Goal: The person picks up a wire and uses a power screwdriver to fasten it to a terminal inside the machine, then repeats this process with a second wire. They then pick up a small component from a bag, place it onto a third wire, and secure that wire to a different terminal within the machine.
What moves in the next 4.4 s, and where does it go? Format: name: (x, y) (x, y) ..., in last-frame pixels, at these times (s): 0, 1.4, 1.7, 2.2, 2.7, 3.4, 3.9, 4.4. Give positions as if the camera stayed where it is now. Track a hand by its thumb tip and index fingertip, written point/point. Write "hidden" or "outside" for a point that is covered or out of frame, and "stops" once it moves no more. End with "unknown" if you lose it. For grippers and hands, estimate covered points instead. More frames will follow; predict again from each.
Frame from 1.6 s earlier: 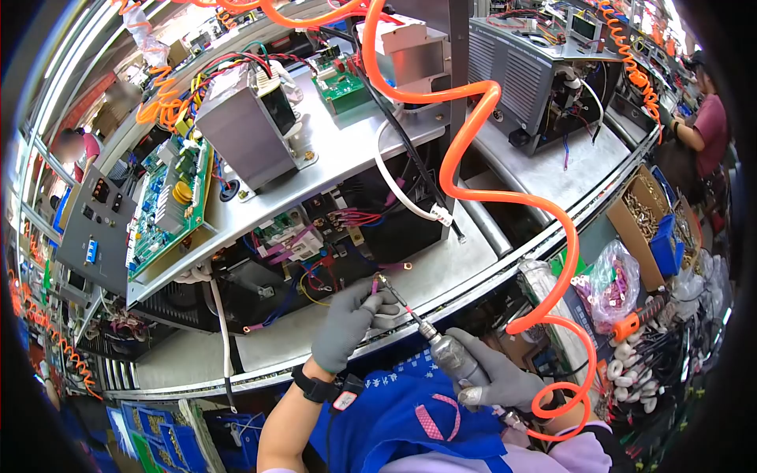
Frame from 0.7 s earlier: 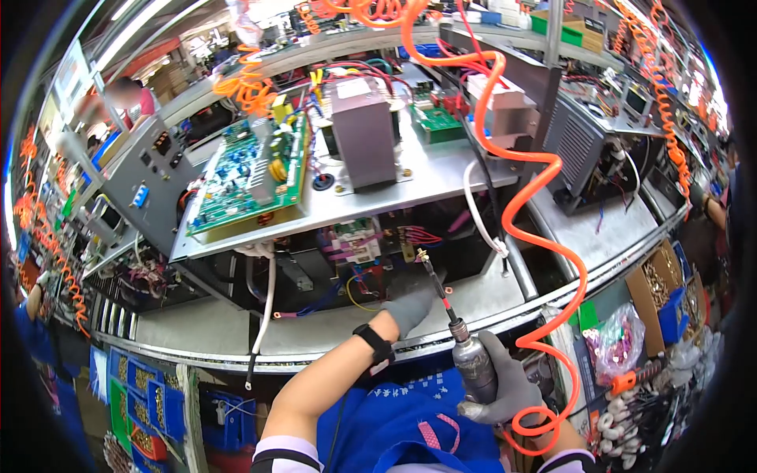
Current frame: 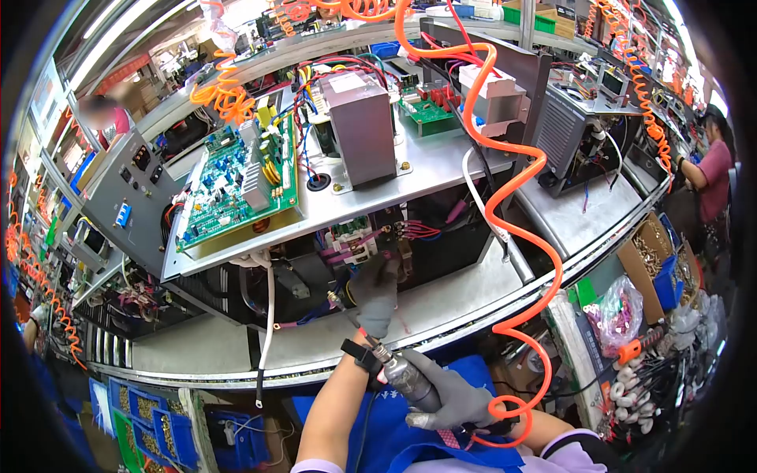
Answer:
silver pneumatic screwdriver with orange coiled hose: (409, 381) (451, 337) (458, 335) (448, 339) (435, 340) (437, 341) (512, 345) (494, 300)
thin wire with pink-sleeved terminal: (387, 255) (391, 243) (386, 240) (384, 241) (387, 243) (387, 242) (391, 252) (391, 252)
left hand: (392, 260)/(393, 258) (391, 254)/(392, 248) (368, 247)/(378, 243) (368, 245)/(385, 246) (371, 245)/(394, 246) (374, 247)/(394, 246) (350, 257)/(355, 258) (350, 251)/(360, 254)
right hand: (410, 420)/(405, 349) (462, 337)/(434, 308) (474, 327)/(436, 321) (463, 333)/(428, 319) (447, 343)/(423, 314) (441, 343)/(421, 317) (502, 359)/(507, 316) (479, 299)/(499, 256)

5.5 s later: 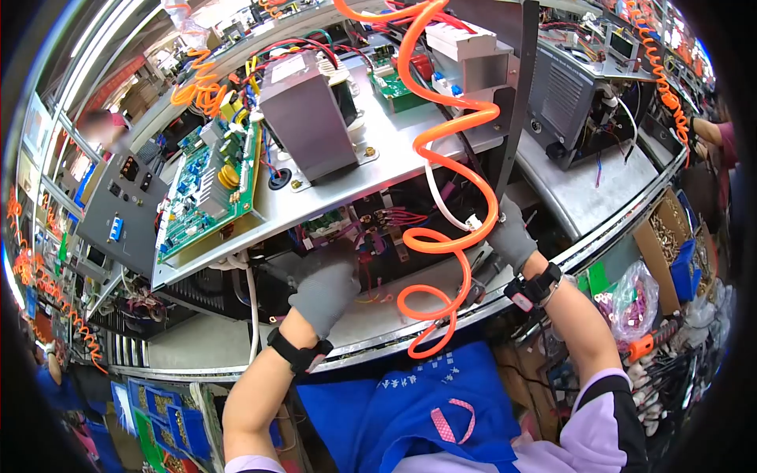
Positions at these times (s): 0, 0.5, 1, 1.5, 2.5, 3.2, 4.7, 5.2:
thick white cable with ring lug: (254, 317) (254, 317) (254, 317) (254, 317) (304, 310) (315, 296) (287, 289) (287, 289)
left hand: (351, 268)/(351, 260) (359, 270)/(350, 263) (360, 250)/(352, 254) (344, 260)/(346, 255) (286, 279)/(291, 282) (290, 282)/(295, 274) (292, 329)/(298, 323) (298, 373)/(300, 361)
right hand: (480, 211)/(478, 200) (474, 214)/(477, 198) (478, 211)/(478, 201) (470, 207)/(475, 193) (351, 379)/(343, 344) (387, 295)/(372, 288) (578, 383)/(594, 356) (681, 360)/(674, 371)

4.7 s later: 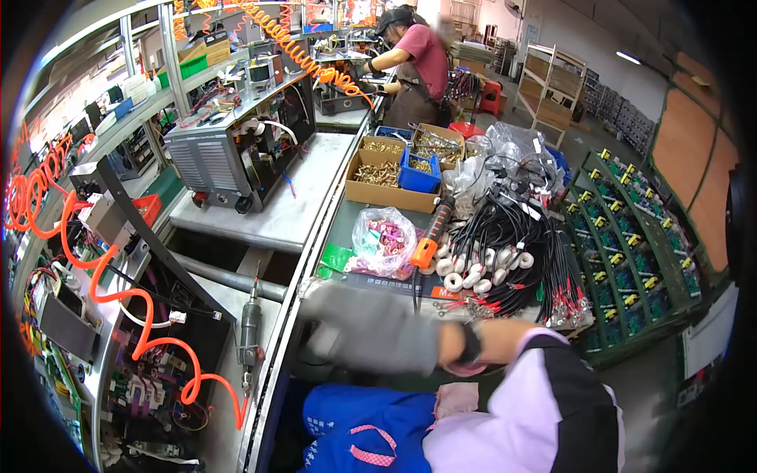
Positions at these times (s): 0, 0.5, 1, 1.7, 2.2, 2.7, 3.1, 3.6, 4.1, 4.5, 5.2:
black cable with white ferrite ring: hidden hidden (525, 168) (179, 425) outside (198, 448) (188, 441) (192, 433) (189, 426) stops
left hand: outside/(188, 469) outside outside outside/(251, 465) outside (168, 438)/(186, 449) (161, 436)/(167, 440) (152, 434)/(171, 450) (161, 421)/(172, 431) (157, 427)/(165, 433) (156, 417)/(159, 411)
right hand: (347, 338)/(328, 314) (474, 214)/(480, 225) (488, 125)/(496, 121) (124, 381)/(114, 363) (177, 426)/(185, 420) (171, 418)/(161, 410) (171, 418)/(165, 409) (185, 404)/(178, 396) (177, 403)/(174, 396) (183, 402)/(180, 393) (185, 410)/(177, 400)

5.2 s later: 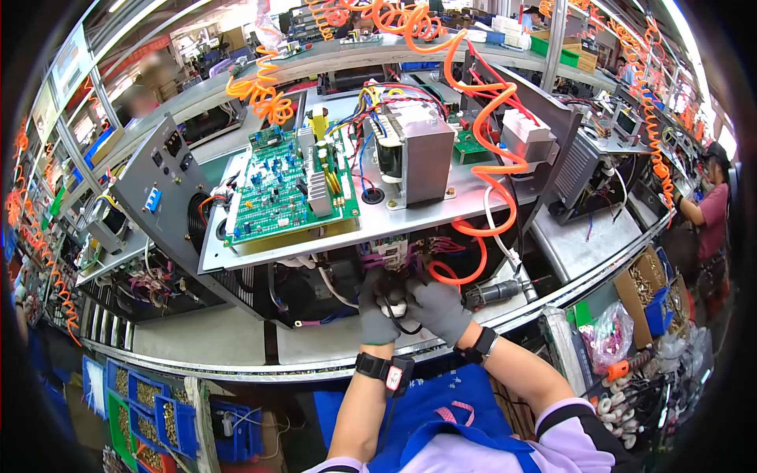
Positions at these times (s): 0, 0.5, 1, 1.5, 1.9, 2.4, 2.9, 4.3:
thick white cable with ring lug: (332, 290) (332, 290) (332, 290) (332, 290) (321, 312) (338, 303) (329, 287) (329, 287)
black cable with white ferrite ring: (395, 307) (383, 306) (377, 304) (380, 308) (368, 342) (348, 281) (335, 264) (367, 291)
left hand: (368, 275)/(378, 275) (361, 291)/(367, 281) (355, 280)/(362, 264) (355, 274)/(367, 257) (339, 359)/(334, 345) (389, 332)/(399, 333) (447, 362)/(436, 321) (359, 268)/(368, 286)
right hand: (407, 299)/(409, 287) (400, 291)/(396, 278) (363, 268)/(359, 242) (364, 267)/(364, 251) (359, 271)/(363, 260) (378, 250)/(381, 252) (404, 231)/(418, 217) (375, 180)/(363, 172)

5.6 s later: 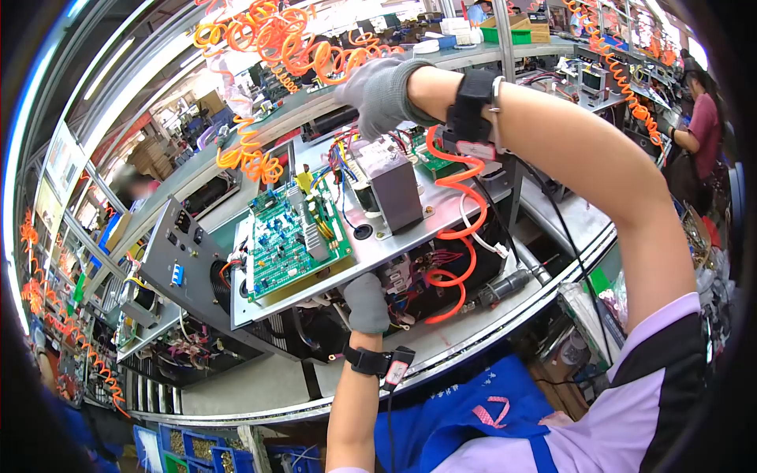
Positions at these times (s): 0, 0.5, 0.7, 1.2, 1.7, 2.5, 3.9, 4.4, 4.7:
thick white cable with ring lug: (343, 315) (343, 315) (343, 315) (343, 315) (343, 315) (343, 315) hidden (354, 331) (356, 320)
black cable with white ferrite ring: (396, 310) hidden hidden hidden (364, 232) (360, 230) (344, 216) (350, 191) (348, 197)
left hand: (374, 271)/(376, 271) (376, 272)/(378, 270) (373, 271)/(373, 262) (376, 284)/(373, 264) (376, 274)/(375, 263) (382, 267)/(381, 256) (371, 295)/(355, 284) (382, 335)/(376, 332) (394, 312)/(392, 308)
right hand: (371, 127)/(354, 108) (364, 211)/(354, 198) (363, 204)/(355, 192) (362, 202)/(354, 191) (361, 207)/(352, 194) (359, 204)/(352, 196) (325, 171)/(319, 165) (383, 103)/(378, 95) (404, 128)/(392, 101)

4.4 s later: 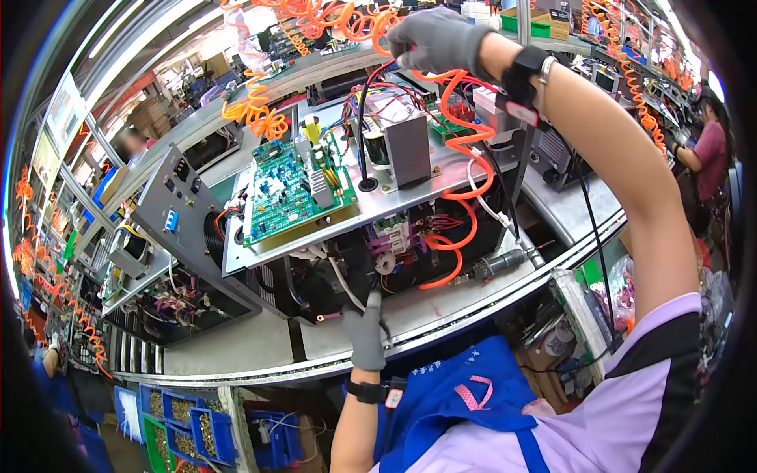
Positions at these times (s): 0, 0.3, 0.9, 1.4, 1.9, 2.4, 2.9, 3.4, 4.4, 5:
thick white cable with ring lug: (347, 290) (350, 279) (345, 290) (328, 302) (341, 290) (354, 281) (351, 284) (339, 284) stops
left hand: (375, 296)/(369, 293) (389, 274)/(387, 270) (370, 298)/(382, 308) (356, 306)/(352, 303) (371, 290)/(369, 284) (390, 280)/(388, 271) (409, 303)/(402, 296) (252, 418)/(242, 409) (194, 469)/(194, 469) (195, 467)/(194, 467)
right hand: (404, 61)/(400, 53) (426, 81)/(416, 55) (390, 274)/(390, 267) (394, 276)/(392, 270) (401, 275)/(397, 272) (406, 266)/(406, 262) (419, 282)/(418, 277) (414, 280)/(407, 262) (310, 373)/(305, 348) (305, 385)/(298, 363)

